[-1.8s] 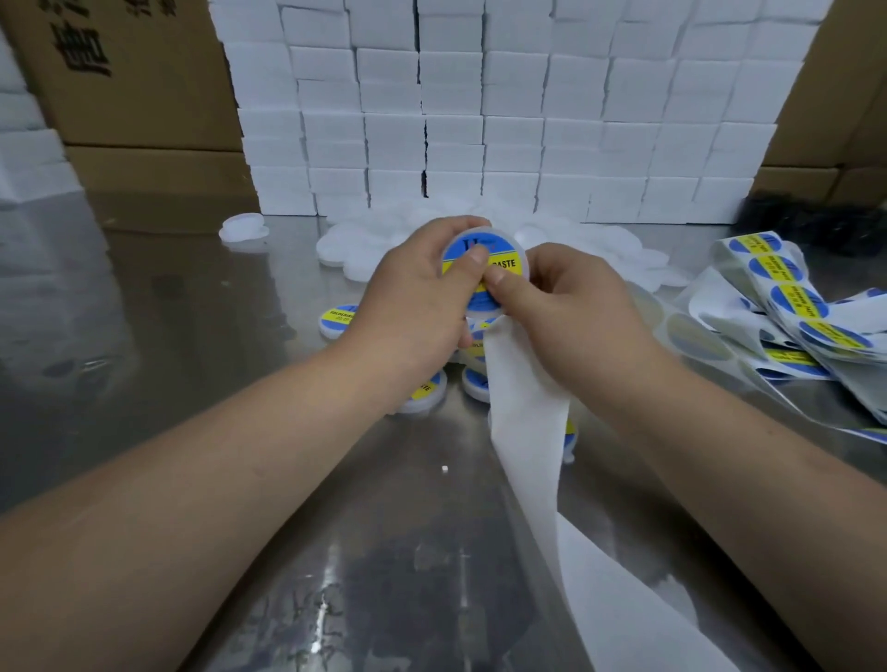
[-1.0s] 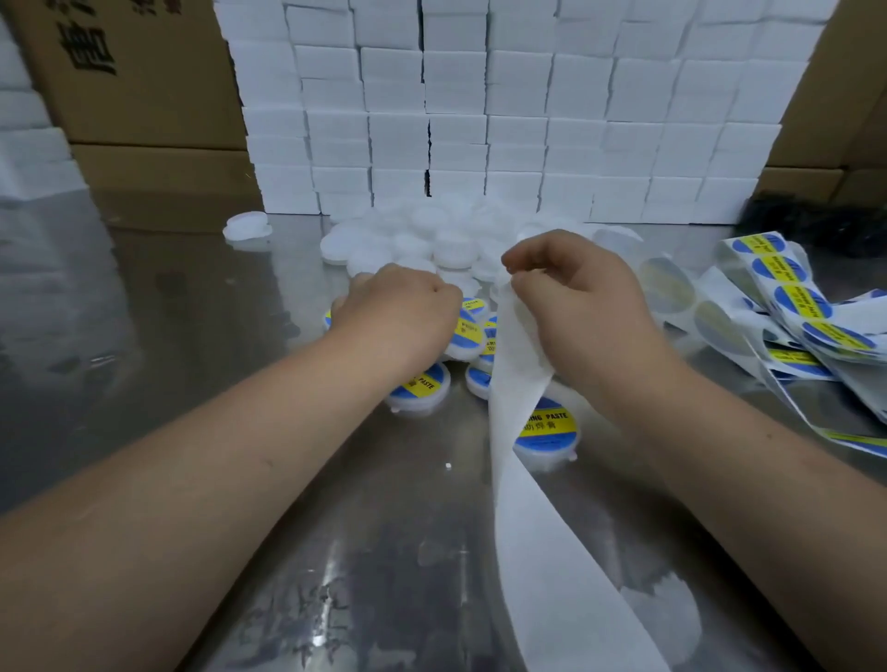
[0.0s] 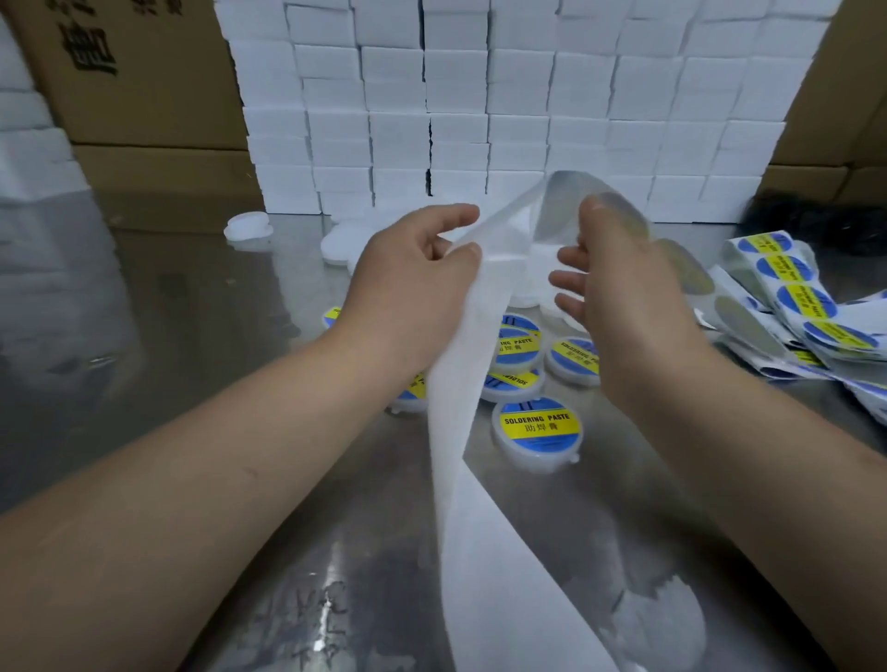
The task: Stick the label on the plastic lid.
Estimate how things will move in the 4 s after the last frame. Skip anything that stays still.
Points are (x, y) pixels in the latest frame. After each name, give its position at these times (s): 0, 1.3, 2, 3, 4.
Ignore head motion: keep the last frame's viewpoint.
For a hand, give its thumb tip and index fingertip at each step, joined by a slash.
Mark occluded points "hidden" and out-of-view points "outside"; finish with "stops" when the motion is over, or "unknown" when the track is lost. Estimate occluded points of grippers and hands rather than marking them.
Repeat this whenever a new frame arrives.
long label backing strip: (478, 305) (541, 301) (529, 305) (523, 323) (567, 387)
round blue and yellow label: hidden (568, 230) (535, 244) (508, 264) (479, 229)
left hand: (476, 237)/(495, 205) (457, 281)/(458, 294) (390, 196)/(414, 216) (519, 271)/(499, 252) (458, 219)/(452, 230)
right hand: (574, 196)/(553, 242) (565, 277)/(554, 203) (546, 290)/(522, 226) (526, 279)/(500, 279) (561, 268)/(516, 267)

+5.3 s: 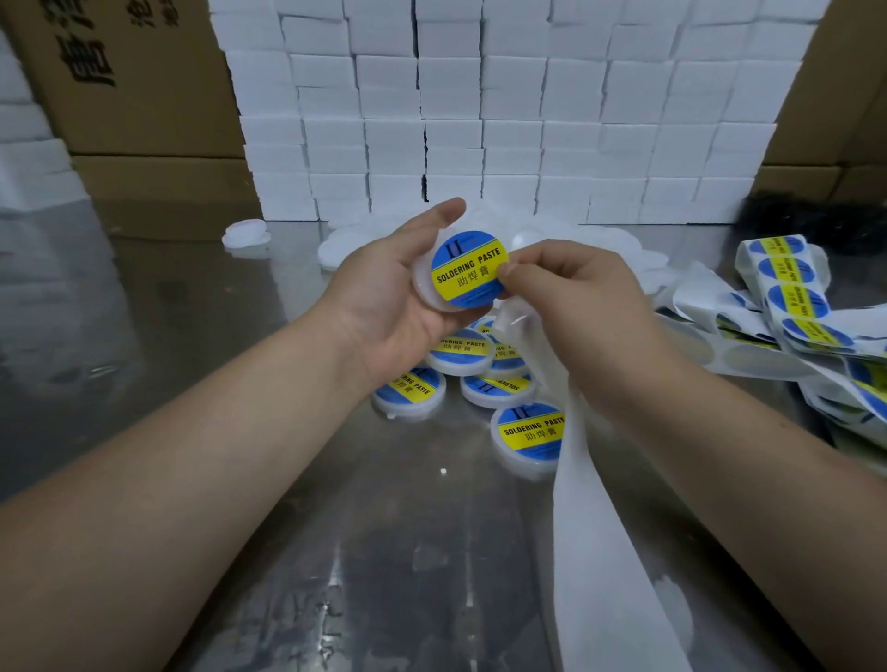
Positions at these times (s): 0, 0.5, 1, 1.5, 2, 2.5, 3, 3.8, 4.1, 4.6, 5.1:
round white plastic lid: (450, 274) (460, 278) (461, 281) (461, 282) (457, 279) (454, 268) (468, 279) (449, 313) (459, 347) (460, 355) (460, 355)
long label backing strip: (547, 367) (546, 368) (546, 368) (546, 369) (546, 370) (547, 371) (554, 387) (556, 362) (541, 310) (520, 316) (495, 316)
round blue and yellow label: (470, 269) (462, 277) (463, 280) (463, 281) (459, 279) (454, 267) (468, 278) (452, 308) (459, 343) (460, 351) (460, 351)
left hand: (444, 222)/(475, 200) (470, 230)/(487, 215) (481, 252)/(489, 216) (485, 256)/(491, 219) (483, 264)/(493, 218) (461, 235)/(464, 208) (460, 217)/(495, 229) (440, 248)/(440, 290) (468, 308)/(466, 304) (489, 258)/(499, 218) (466, 263)/(494, 216)
right hand: (491, 260)/(486, 285) (484, 267)/(478, 291) (485, 273)/(471, 291) (488, 276)/(470, 294) (490, 278)/(476, 299) (496, 264)/(492, 290) (487, 280)/(500, 303) (537, 250)/(513, 250) (556, 269)/(539, 211) (517, 240)/(521, 251) (561, 222)/(544, 276)

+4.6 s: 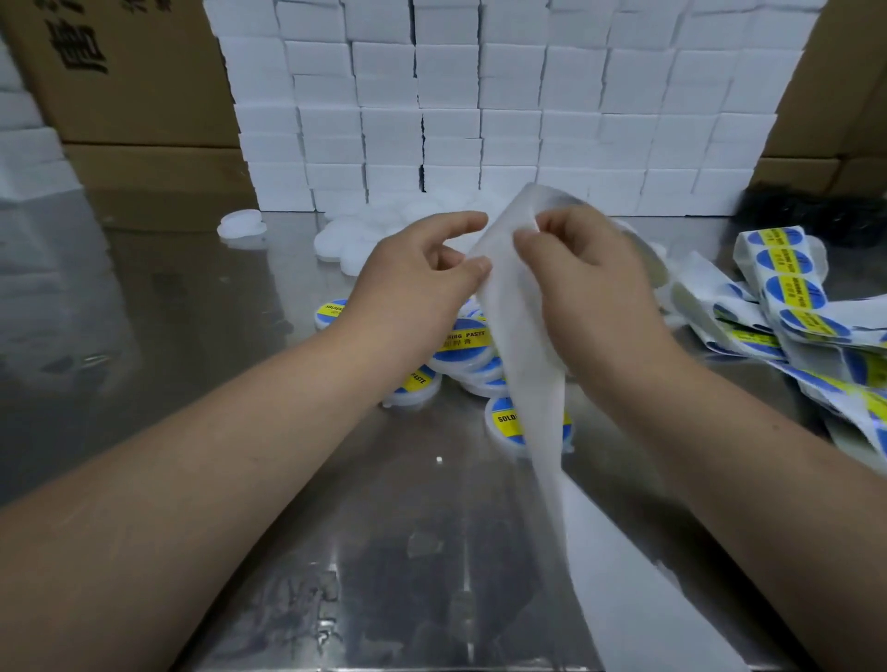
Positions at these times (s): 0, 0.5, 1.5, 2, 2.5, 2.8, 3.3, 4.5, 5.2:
long label backing strip: (517, 305) (492, 305) (547, 333) (527, 301) (525, 295) (524, 297) (521, 300) (517, 312) (507, 336)
round blue and yellow label: hidden hidden (585, 215) (572, 220) (579, 207) (576, 209) (571, 211) (540, 219) (503, 239)
left hand: (486, 247)/(496, 205) (463, 251)/(491, 203) (492, 281)/(522, 271) (422, 214)/(447, 197) (510, 281)/(502, 284) (504, 252)/(503, 256) (492, 242)/(493, 231) (480, 162)/(483, 194) (507, 259)/(493, 236)
right hand: (514, 228)/(518, 238) (558, 210)/(541, 265) (564, 240)/(552, 249) (557, 259)/(544, 257) (561, 257)/(533, 227) (566, 268)/(532, 229) (562, 279)/(525, 220) (553, 270)/(519, 224) (514, 265)/(482, 268)

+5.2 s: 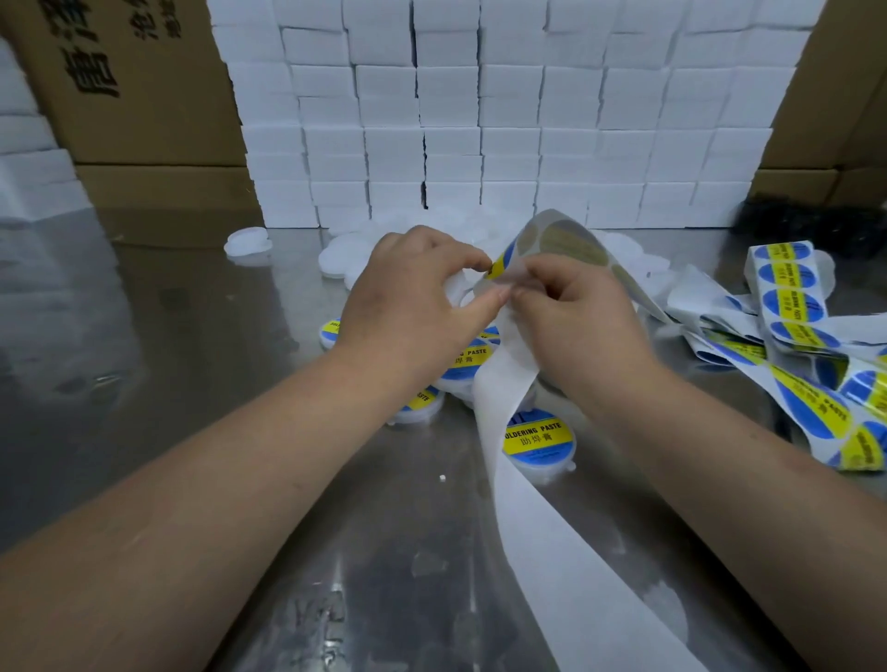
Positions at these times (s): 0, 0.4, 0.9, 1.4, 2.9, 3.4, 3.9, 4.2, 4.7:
round white plastic lid: (459, 285) (453, 287) (431, 275) (409, 264) (434, 280) (451, 281) (461, 284) (462, 284) (435, 261)
long label backing strip: (509, 353) (508, 358) (505, 332) (530, 356) (515, 393) (507, 398) stops
round blue and yellow label: (503, 259) (501, 267) (418, 239) (466, 253) (478, 271) (469, 277) (464, 283) (463, 283) (437, 261)
left hand: (507, 279)/(494, 256) (498, 262)/(492, 277) (390, 226)/(404, 260) (439, 226)/(443, 260) (426, 275)/(435, 250) (443, 255)/(466, 249) (464, 256)/(475, 247) (466, 260)/(472, 243) (428, 235)/(431, 210)
right hand: (514, 284)/(483, 288) (518, 290)/(493, 303) (496, 272)/(505, 279) (564, 270)/(522, 216) (501, 273)/(491, 297) (495, 300)/(473, 302) (493, 312)/(474, 327) (491, 305)/(472, 315) (488, 292)/(467, 310)

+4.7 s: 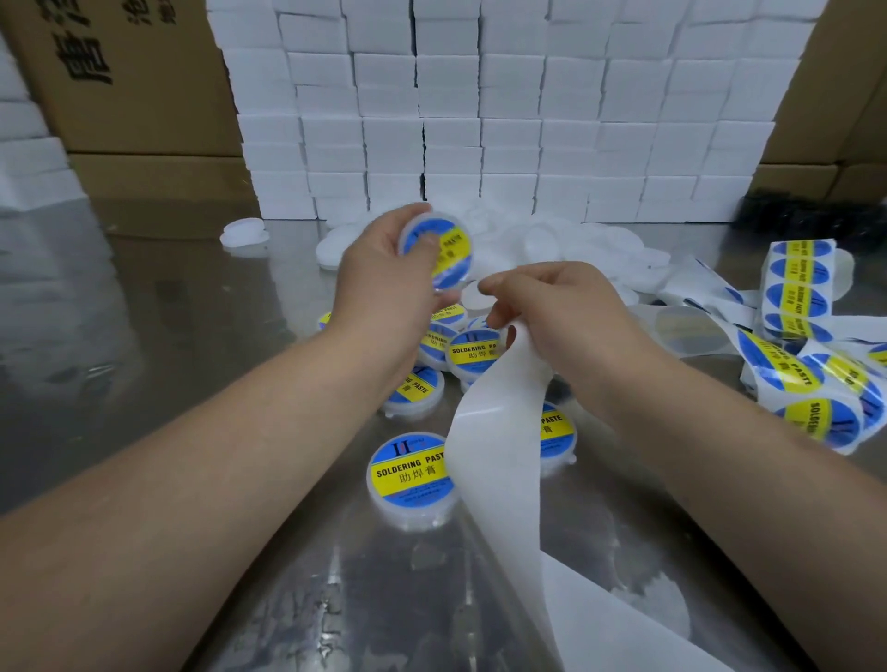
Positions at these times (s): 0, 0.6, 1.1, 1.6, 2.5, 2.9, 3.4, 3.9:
round white plastic lid: (435, 251) (477, 273) (461, 287) (453, 336) hidden hidden hidden hidden
long label backing strip: (504, 395) (553, 399) (545, 389) (520, 353) (487, 326) (498, 327) (507, 329) (570, 359)
round blue and yellow label: (437, 251) (479, 273) (463, 286) (454, 334) hidden hidden hidden hidden
left hand: (428, 224)/(432, 198) (476, 227)/(494, 230) (454, 230)/(462, 265) (449, 269)/(459, 257) (463, 230)/(480, 210) (492, 242)/(510, 216) (500, 233)/(520, 199) (570, 310)/(586, 274)
right hand: (489, 282)/(467, 301) (488, 278)/(501, 305) (498, 258)/(487, 307) (524, 293)/(485, 227) (558, 214)/(550, 261) (576, 221)/(564, 267) (576, 228)/(554, 272) (591, 205)/(571, 235)

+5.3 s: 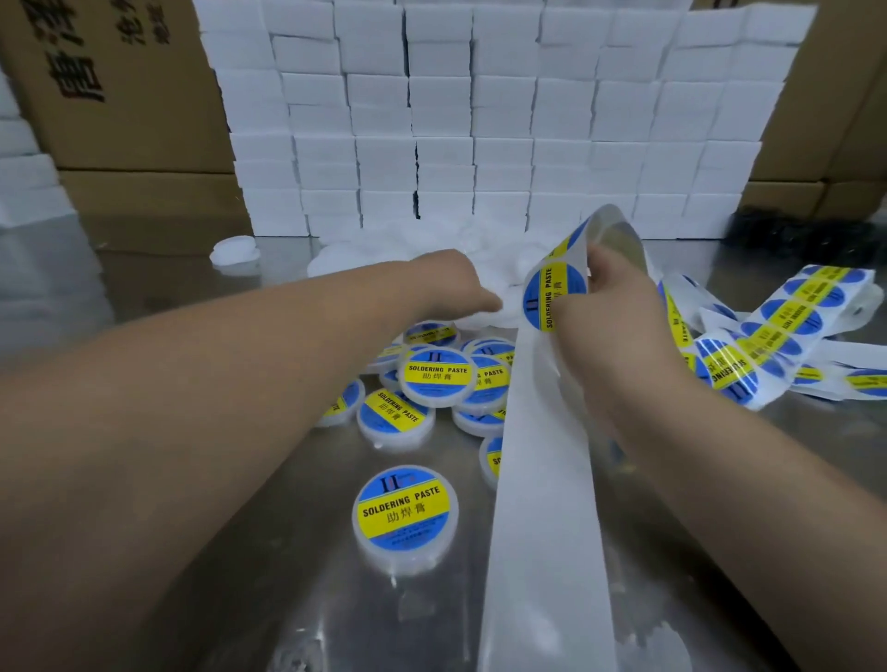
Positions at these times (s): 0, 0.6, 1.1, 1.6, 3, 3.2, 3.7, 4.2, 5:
round white plastic lid: hidden (425, 254) (434, 276) (444, 303) (386, 273) (394, 277) (403, 280) (409, 282) (440, 297)
long label backing strip: (543, 374) (530, 375) (506, 376) (504, 379) (515, 387) (515, 396) (527, 395) (513, 397) (501, 409)
round blue and yellow label: (553, 296) (530, 273) (494, 284) (480, 284) (442, 253) (471, 268) (494, 276) (468, 283) (444, 299)
left hand: (493, 297)/(468, 306) (428, 217)/(434, 213) (463, 273)/(496, 273) (498, 296)/(485, 284) (403, 236)/(415, 274) (434, 241)/(429, 277) (464, 278)/(431, 256) (393, 238)/(412, 219) (455, 263)/(462, 237)
right hand: (567, 306)/(568, 255) (537, 287)/(517, 260) (499, 324)/(476, 281) (493, 296)/(467, 307) (544, 302)/(480, 267) (534, 302)/(494, 312) (517, 279)/(509, 301) (495, 287)/(485, 299) (465, 307)/(448, 311)

